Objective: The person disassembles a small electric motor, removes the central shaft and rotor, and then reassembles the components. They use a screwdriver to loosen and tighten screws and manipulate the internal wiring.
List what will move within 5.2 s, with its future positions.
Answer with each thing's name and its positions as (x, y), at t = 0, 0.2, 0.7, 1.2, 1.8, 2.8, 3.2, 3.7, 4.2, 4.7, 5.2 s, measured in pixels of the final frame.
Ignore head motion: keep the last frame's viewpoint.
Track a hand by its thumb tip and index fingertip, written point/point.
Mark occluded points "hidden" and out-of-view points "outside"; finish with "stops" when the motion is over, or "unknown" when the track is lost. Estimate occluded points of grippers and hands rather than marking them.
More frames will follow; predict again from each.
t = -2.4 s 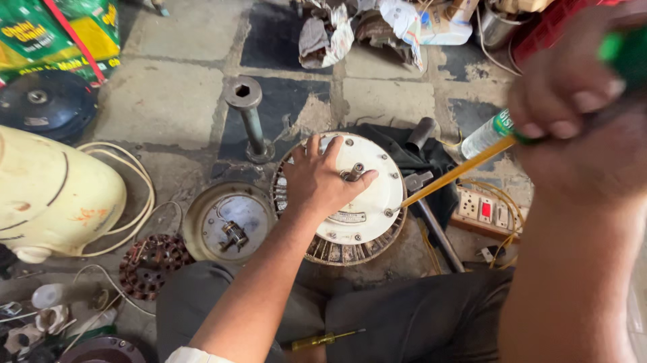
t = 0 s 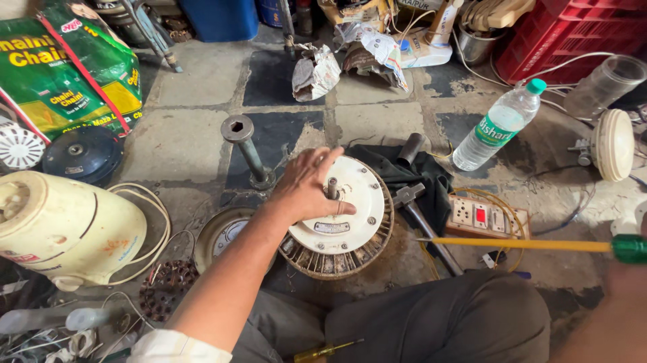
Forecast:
long green-handled screwdriver: (561, 245) (564, 252) (530, 164) (404, 93) (396, 92) (398, 94) (408, 93) (422, 90) (467, 101) (402, 94) (464, 109)
left hand: (353, 214)/(338, 148) (360, 209)/(342, 152) (353, 185)/(325, 150) (384, 164)/(382, 153) (384, 167)/(382, 155) (384, 166)/(381, 156) (357, 201)/(328, 146) (353, 194)/(335, 153) (353, 194)/(337, 155) (354, 198)/(339, 163) (354, 197)/(337, 163)
right hand: (643, 220)/(628, 229) (640, 228)/(626, 239) (625, 124)/(607, 141) outside/(445, 17) (453, 5)/(439, 15) (456, 19)/(439, 36) (445, 14)/(433, 43) outside/(446, 39) (510, 45)/(517, 72) (423, 30)/(420, 51) (494, 62)/(515, 85)

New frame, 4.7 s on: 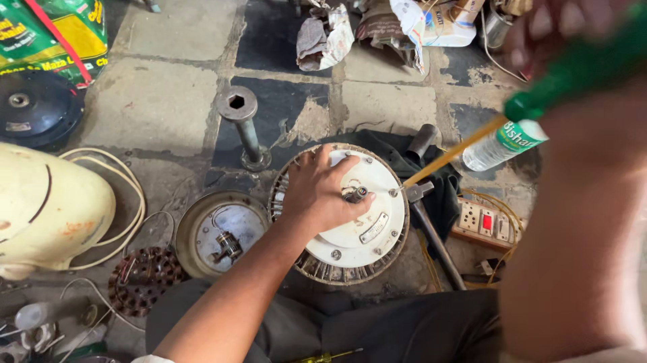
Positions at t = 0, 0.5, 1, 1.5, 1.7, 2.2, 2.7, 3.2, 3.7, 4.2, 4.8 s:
white round fan motor: (342, 212) (343, 208) (336, 215) (344, 218) (352, 223) (352, 221) (351, 221) (346, 218) stops
long green-handled screwdriver: (508, 115) (528, 123) (577, 141) (631, 191) (610, 191) (544, 178) (538, 191) (530, 182) (541, 192) (522, 181) (546, 179)
left hand: (371, 202)/(355, 158) (372, 202)/(354, 158) (361, 198)/(308, 164) (364, 199)/(313, 163) (380, 203)/(351, 158) (426, 230)/(416, 214) (424, 231)/(413, 214) (371, 204)/(340, 159) (372, 203)/(348, 164) stops
right hand: (579, 30)/(554, 59) (589, 74)/(602, 105) outside outside outside outside/(635, 127) outside/(607, 132) outside/(646, 151) outside outside/(609, 124) (625, 132)/(607, 166)

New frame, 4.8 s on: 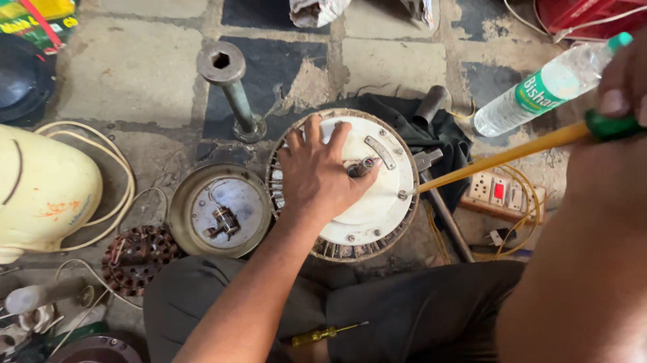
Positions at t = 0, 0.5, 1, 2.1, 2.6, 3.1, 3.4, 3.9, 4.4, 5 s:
long green-handled screwdriver: (566, 134) outside outside outside (616, 163) (597, 157) (600, 160) (599, 161) (599, 162) (599, 155)
left hand: (374, 170)/(344, 126) (374, 170)/(327, 109) (377, 175)/(317, 119) (367, 167)/(362, 154) (425, 192)/(429, 171) (417, 192)/(418, 181) stops
right hand: outside/(638, 116) outside outside outside outside outside outside outside outside outside

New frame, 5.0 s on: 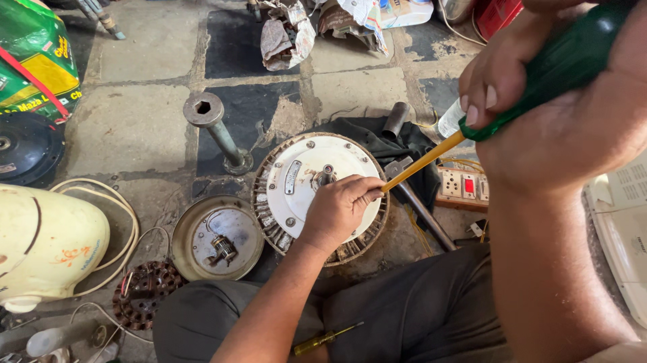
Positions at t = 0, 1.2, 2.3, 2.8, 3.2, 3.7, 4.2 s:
long green-handled screwdriver: (467, 131) (456, 140) (489, 140) (475, 121) (500, 131) (524, 139) (555, 177)
left hand: (383, 193)/(383, 183) (378, 193)/(382, 185) (350, 184)/(301, 139) (348, 186)/(301, 142) (349, 187)/(301, 142) (350, 178)/(326, 162) (339, 176)/(338, 163)
right hand: outside/(518, 58) (585, 43)/(503, 79) (579, 81)/(554, 121) (556, 60)/(574, 97) unknown

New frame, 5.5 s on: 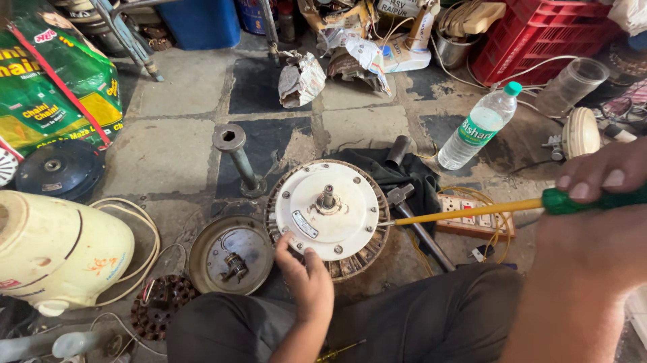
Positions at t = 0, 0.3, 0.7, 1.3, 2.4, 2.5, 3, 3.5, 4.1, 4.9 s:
long green-handled screwdriver: (531, 204) (444, 186) (372, 169) (351, 180) (384, 211) (382, 205) (316, 113) (305, 110) (293, 114) (377, 77)
left hand: (305, 247)/(286, 231) (330, 241)/(332, 228) (337, 240)/(338, 233) (338, 239)/(338, 232) (352, 196)/(317, 163) (351, 208)/(311, 162) (285, 209)/(286, 180) (286, 209)/(287, 184) (314, 201)/(285, 189) (307, 194)/(280, 179)
right hand: (631, 178)/(606, 186) (579, 137)/(527, 143) (434, 91)/(412, 97) (402, 111)/(383, 114) (525, 93)/(438, 159) (557, 90)/(451, 157) outside/(374, 51) (400, 3)/(354, 55) outside/(329, 67) outside/(347, 8)

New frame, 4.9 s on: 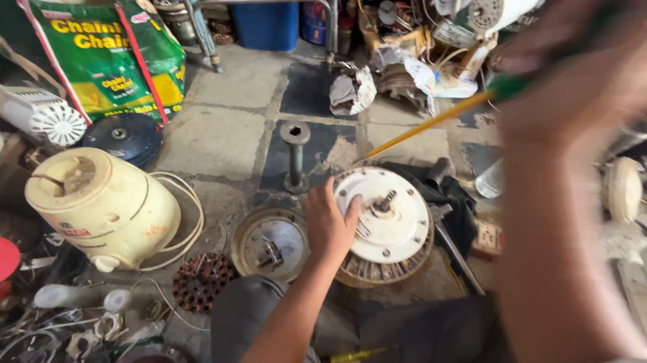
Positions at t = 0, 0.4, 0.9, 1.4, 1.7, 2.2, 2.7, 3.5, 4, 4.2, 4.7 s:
white round fan motor: (378, 224) (373, 233) (389, 229) (398, 222) (393, 221) (380, 222) (378, 223) (371, 221) stops
long green-handled screwdriver: (487, 95) outside hidden hidden hidden hidden hidden hidden hidden hidden hidden
small yellow screwdriver: (356, 355) (356, 355) (356, 355) (356, 355) (338, 359) (333, 359) (462, 241) (411, 211) (391, 225) (400, 219) (394, 195)
left hand: (361, 198)/(337, 180) (397, 201)/(386, 189) (397, 197)/(398, 189) (389, 195)/(376, 195) (373, 199)/(376, 182) (389, 202)/(384, 190) (398, 203)/(388, 194) (395, 200)/(384, 192) (397, 198)/(385, 192) (397, 199)/(384, 191) (389, 197)/(381, 192)
right hand: (503, 19)/(470, 32) outside/(643, 247) (547, 302)/(546, 307) (476, 285)/(476, 275) outside/(360, 360) (354, 357)/(353, 344) (449, 243)/(449, 235) (400, 212)/(406, 198) (388, 244)/(386, 225) (399, 228)/(391, 213) (387, 196)/(388, 181)

